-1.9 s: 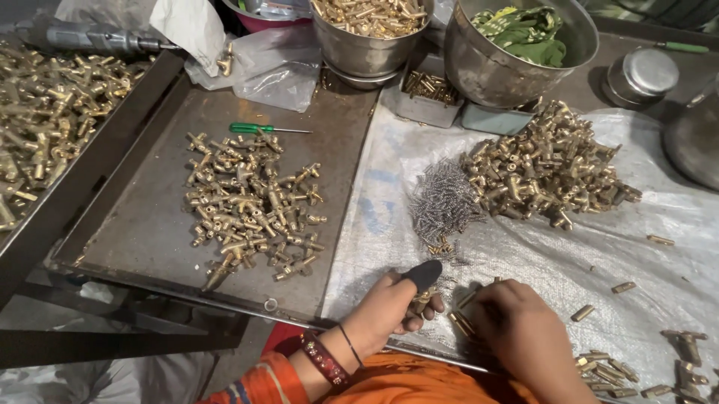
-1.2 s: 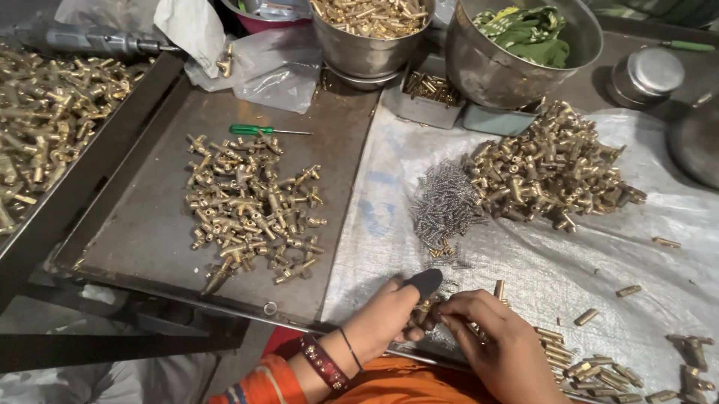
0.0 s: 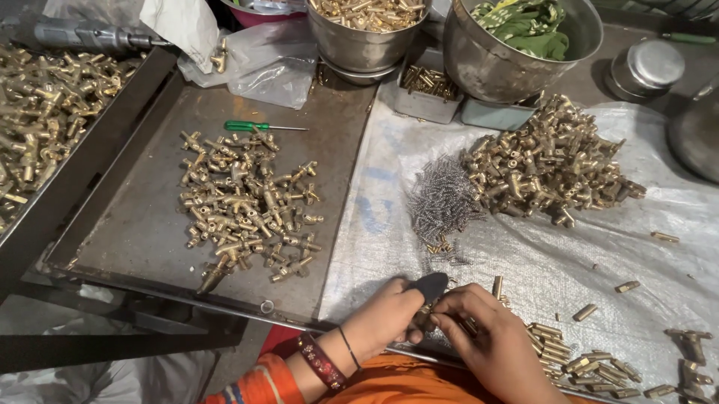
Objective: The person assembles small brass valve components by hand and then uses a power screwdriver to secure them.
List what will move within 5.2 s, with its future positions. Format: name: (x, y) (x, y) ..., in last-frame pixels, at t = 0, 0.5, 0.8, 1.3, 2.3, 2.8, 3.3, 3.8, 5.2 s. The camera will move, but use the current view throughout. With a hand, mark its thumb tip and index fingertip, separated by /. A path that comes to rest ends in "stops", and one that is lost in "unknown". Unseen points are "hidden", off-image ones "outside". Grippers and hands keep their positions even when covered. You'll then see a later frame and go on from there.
bunch of brass valve bodies: (692, 365) (692, 365) (692, 365) (692, 365) (692, 365) (692, 365) (692, 365) outside outside
left hand: (425, 292)/(431, 311) (426, 291)/(431, 311) (423, 292)/(430, 307) (424, 299)/(433, 312) (406, 292)/(417, 280) (241, 232)/(219, 189) (369, 280)/(383, 242) (395, 312)/(407, 289) (397, 312)/(407, 291)
right hand: (442, 322)/(443, 311) (441, 323)/(445, 314) (441, 325)/(445, 313) (440, 327)/(446, 316) (487, 333)/(493, 327) (511, 330)/(515, 318) (686, 361)/outside (687, 347)/(702, 357) (709, 354)/outside

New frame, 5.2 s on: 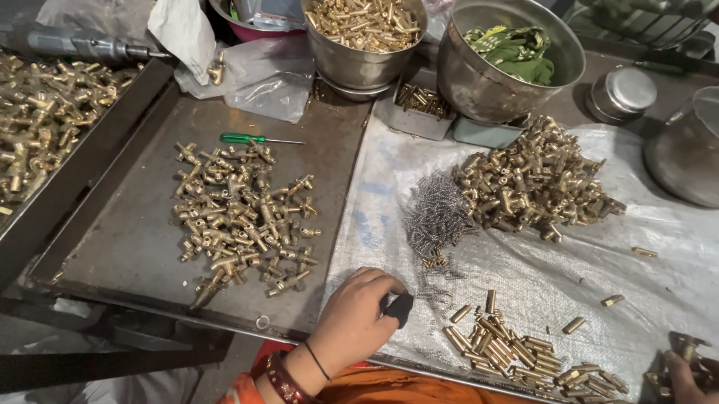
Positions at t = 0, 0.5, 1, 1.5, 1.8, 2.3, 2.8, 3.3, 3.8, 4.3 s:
bunch of brass valve bodies: (690, 365) (622, 343) (624, 342) (623, 342) (621, 341) (625, 341) (634, 341) (634, 340) (634, 347) (634, 360)
right hand: (679, 356)/(700, 365) (599, 337)/(625, 333) (600, 339)/(627, 334) (604, 341)/(627, 338) (603, 341)/(625, 338) (615, 341)/(629, 339) (627, 347)/(643, 345) (630, 344)/(645, 344) (625, 342)/(638, 339) (637, 341)/(648, 341)

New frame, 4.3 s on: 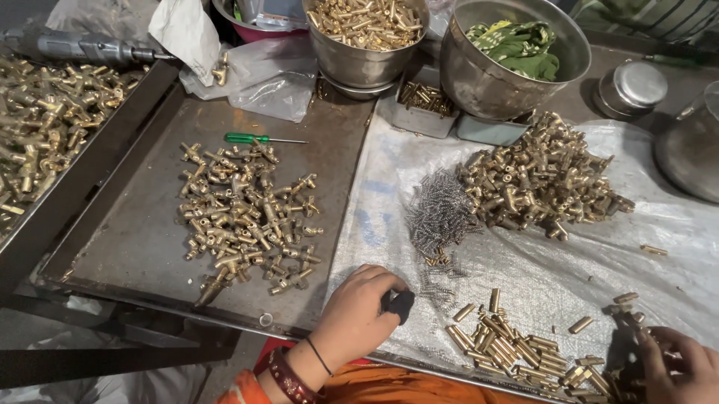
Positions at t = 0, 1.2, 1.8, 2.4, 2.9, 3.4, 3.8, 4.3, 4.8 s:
bunch of brass valve bodies: (638, 359) (629, 375) stops
brass valve body: hidden (607, 316) (431, 329) (410, 299) (404, 297) (427, 299) (413, 292) (433, 307) (436, 315)
left hand: (391, 311)/(400, 293) (426, 334)/(435, 296) (429, 346)/(430, 315) (423, 318)/(436, 288) (412, 320)/(431, 281) (437, 323)/(451, 306) (390, 263)/(432, 291) (426, 328)/(451, 306) (429, 339)/(450, 322)
right hand: (645, 341)/(656, 341) (618, 331)/(613, 314) (442, 349)/(441, 327) (466, 351)/(463, 323) (500, 333)/(507, 317) (459, 297)/(454, 278) (454, 300)/(456, 284) (456, 336)/(460, 314) (467, 323)/(467, 310)

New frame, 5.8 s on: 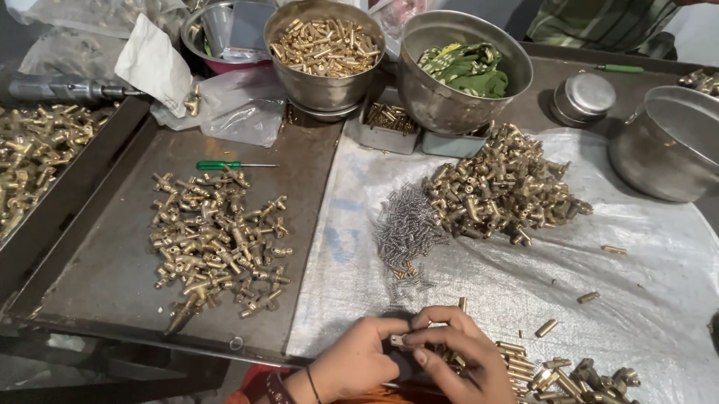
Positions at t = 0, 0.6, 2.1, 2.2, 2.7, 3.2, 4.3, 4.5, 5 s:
brass valve body: (401, 341) (387, 317) (438, 334) (438, 342) (428, 347) (393, 261) (398, 271) (407, 285) (432, 311)
left hand: (414, 364)/(425, 351) (368, 274)/(415, 314) (415, 363)/(427, 348) (420, 370)/(430, 358) (429, 322)/(434, 354) (365, 229)/(414, 260) (387, 241)/(415, 270) (405, 264)/(425, 276) (419, 340)/(428, 256)
right hand: (424, 351)/(418, 340) (485, 316)/(489, 304) (468, 331)/(464, 314) (468, 332)/(464, 319) (463, 338)/(463, 315) (459, 323)/(457, 304) (472, 335)/(476, 325) (466, 334)/(469, 323) (473, 326)/(459, 318)

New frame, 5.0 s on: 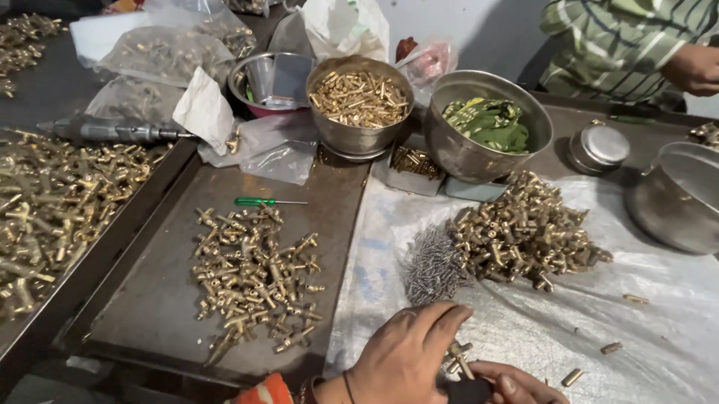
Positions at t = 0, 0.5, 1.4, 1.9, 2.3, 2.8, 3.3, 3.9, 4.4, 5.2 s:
brass valve body: (460, 358) (473, 373) (472, 379) (475, 369) (488, 373) (475, 377) (453, 386) (420, 347) (415, 339) (430, 361)
left hand: (450, 389)/(459, 306) (460, 377)/(475, 316) outside/(472, 309) (457, 402)/(467, 301) outside/(480, 320) outside/(482, 338) outside/(446, 367) (417, 314)/(442, 344) (414, 311)/(432, 344) (117, 249)/(117, 226)
right hand: (499, 374)/(484, 365) (483, 393)/(475, 379) (479, 399)/(464, 385) (480, 394)/(461, 378) (482, 395)/(461, 368) (480, 391)/(465, 369) (469, 393)/(459, 387) (546, 381)/(532, 374) (612, 396)/(600, 388) (564, 398)/(559, 386)

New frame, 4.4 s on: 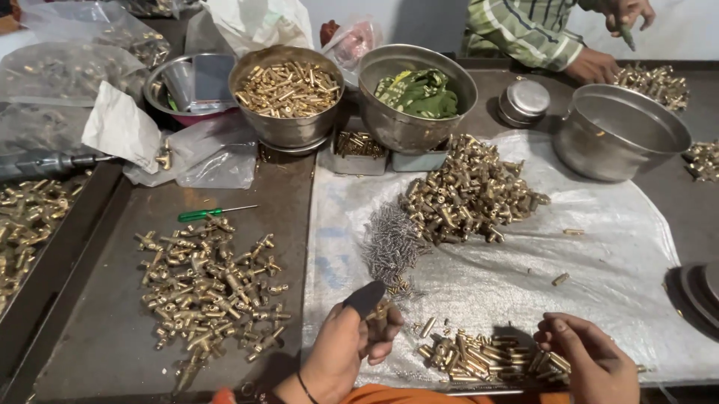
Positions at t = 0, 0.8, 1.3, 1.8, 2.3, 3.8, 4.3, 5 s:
brass valve body: (377, 318) (393, 335) (404, 347) (415, 355) (426, 349) (416, 349) (421, 339) (359, 317)
left hand: (372, 290)/(394, 319) (21, 300)/(17, 274) (382, 303)/(415, 349) (401, 315)/(428, 362) (405, 323)/(441, 341) (404, 336)/(426, 334) (427, 367)/(435, 318) (361, 293)/(371, 314)
right hand: (559, 324)/(549, 319) (521, 336)/(516, 327) (518, 327)/(518, 322) (511, 321)/(508, 312) (461, 360)/(457, 349) (602, 323)/(605, 308) (536, 317)/(536, 315) (415, 324)/(410, 308)

